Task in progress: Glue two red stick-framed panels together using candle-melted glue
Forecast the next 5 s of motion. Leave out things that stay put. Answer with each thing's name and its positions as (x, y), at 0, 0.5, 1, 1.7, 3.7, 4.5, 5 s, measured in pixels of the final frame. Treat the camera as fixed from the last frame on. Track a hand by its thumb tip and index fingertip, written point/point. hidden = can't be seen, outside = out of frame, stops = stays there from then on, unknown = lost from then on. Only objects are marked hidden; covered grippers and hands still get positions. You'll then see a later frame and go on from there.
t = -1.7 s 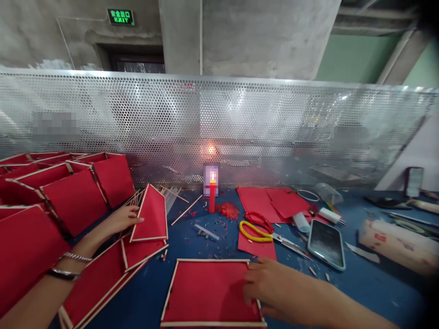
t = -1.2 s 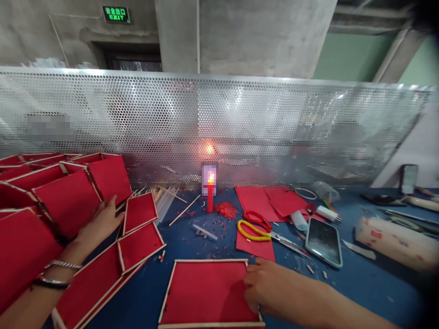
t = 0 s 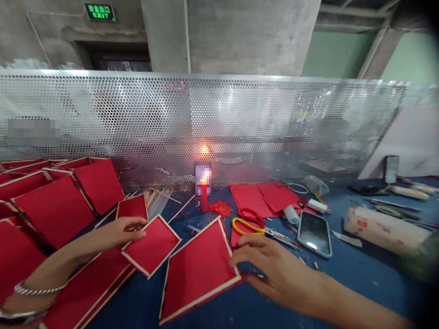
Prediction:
large red stick-framed panel: (199, 270) (244, 242) (248, 244) (241, 249) (243, 229) (244, 210) (249, 218)
small red stick-framed panel: (150, 250) (173, 250) (195, 283) (195, 283) (201, 287) stops
right hand: (246, 272)/(230, 267) (272, 236)/(260, 228) (278, 230)/(267, 221) (272, 251)/(256, 248) (284, 294)/(263, 231) (297, 226)/(278, 212) (301, 248)/(285, 249)

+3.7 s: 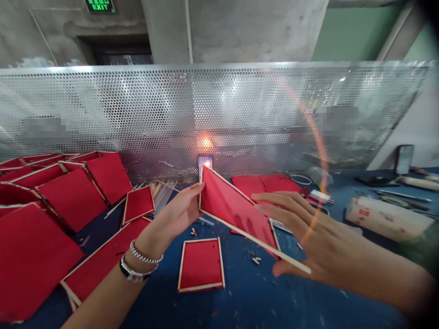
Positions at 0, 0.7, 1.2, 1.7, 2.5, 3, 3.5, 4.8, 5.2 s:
large red stick-framed panel: (239, 212) (240, 195) (245, 203) (250, 204) (245, 234) (249, 227) (219, 211) (213, 220) (206, 214)
small red stick-framed panel: (202, 264) (202, 264) (202, 264) (202, 264) (202, 264) (211, 269) (208, 279) (213, 275) (213, 275)
left hand: (207, 185)/(214, 185) (199, 183)/(207, 176) (210, 197)/(214, 193) unknown
right hand: (273, 266)/(256, 212) (290, 208)/(271, 195) (291, 227)/(274, 227) (291, 241)/(281, 240) (279, 242)/(270, 249) (271, 217)/(266, 217) (246, 192)/(232, 202) (229, 255)/(226, 242) (222, 242)/(218, 237)

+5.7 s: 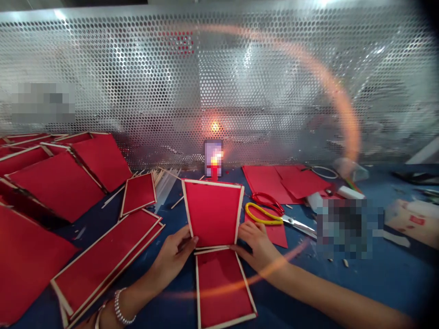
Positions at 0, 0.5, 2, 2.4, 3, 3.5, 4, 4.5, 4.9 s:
large red stick-framed panel: (213, 214) (212, 212) (213, 212) (218, 204) (220, 204) (224, 221) (215, 219) (213, 216) (212, 215)
left hand: (199, 236)/(206, 226) (198, 239)/(204, 228) (199, 237)/(204, 225) (204, 242)/(204, 231) (204, 246)/(202, 238) (201, 246)/(201, 242) (198, 245)/(202, 249) stops
right hand: (232, 245)/(233, 244) (236, 233)/(233, 238) (233, 240)/(234, 244) (235, 239)/(235, 243) (235, 239)/(234, 241) (235, 239)/(229, 236) (234, 239)/(233, 240) (234, 239)/(235, 242) (236, 242)/(235, 244)

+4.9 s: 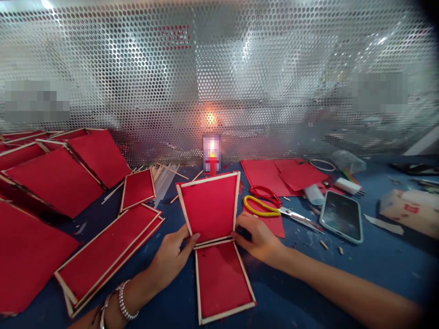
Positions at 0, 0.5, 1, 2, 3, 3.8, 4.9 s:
left hand: (197, 234)/(200, 239) (197, 233)/(198, 240) (197, 233)/(200, 236) (197, 236)/(199, 241) (196, 232)/(202, 229) stops
right hand: (234, 233)/(233, 235) (235, 235)/(233, 237) (234, 237)/(230, 238) (238, 235)/(232, 237) (235, 242)/(229, 236) (236, 267)/(236, 271) (234, 255)/(230, 250)

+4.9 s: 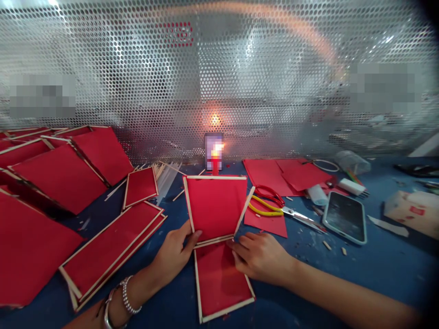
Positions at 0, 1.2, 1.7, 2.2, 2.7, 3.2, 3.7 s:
left hand: (200, 231)/(206, 228) (202, 231)/(206, 218) (203, 236)/(205, 219) (201, 236)/(206, 236) (202, 237)/(206, 234) (202, 235)/(206, 232) (201, 236)/(202, 238)
right hand: (237, 253)/(232, 248) (236, 249)/(228, 241) (237, 250)/(228, 241) (237, 249)/(232, 245) (236, 238)/(235, 236) (235, 236)/(236, 235) (243, 272)/(242, 270)

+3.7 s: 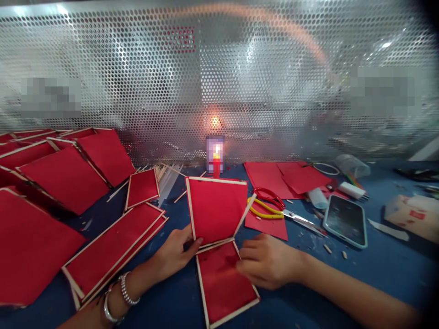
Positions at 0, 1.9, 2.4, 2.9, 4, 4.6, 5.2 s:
left hand: (202, 238)/(203, 240) (201, 241)/(210, 231) (201, 240)/(209, 232) (200, 238)/(198, 245) (202, 236)/(206, 233) (202, 239)/(208, 231) (201, 238)/(205, 227)

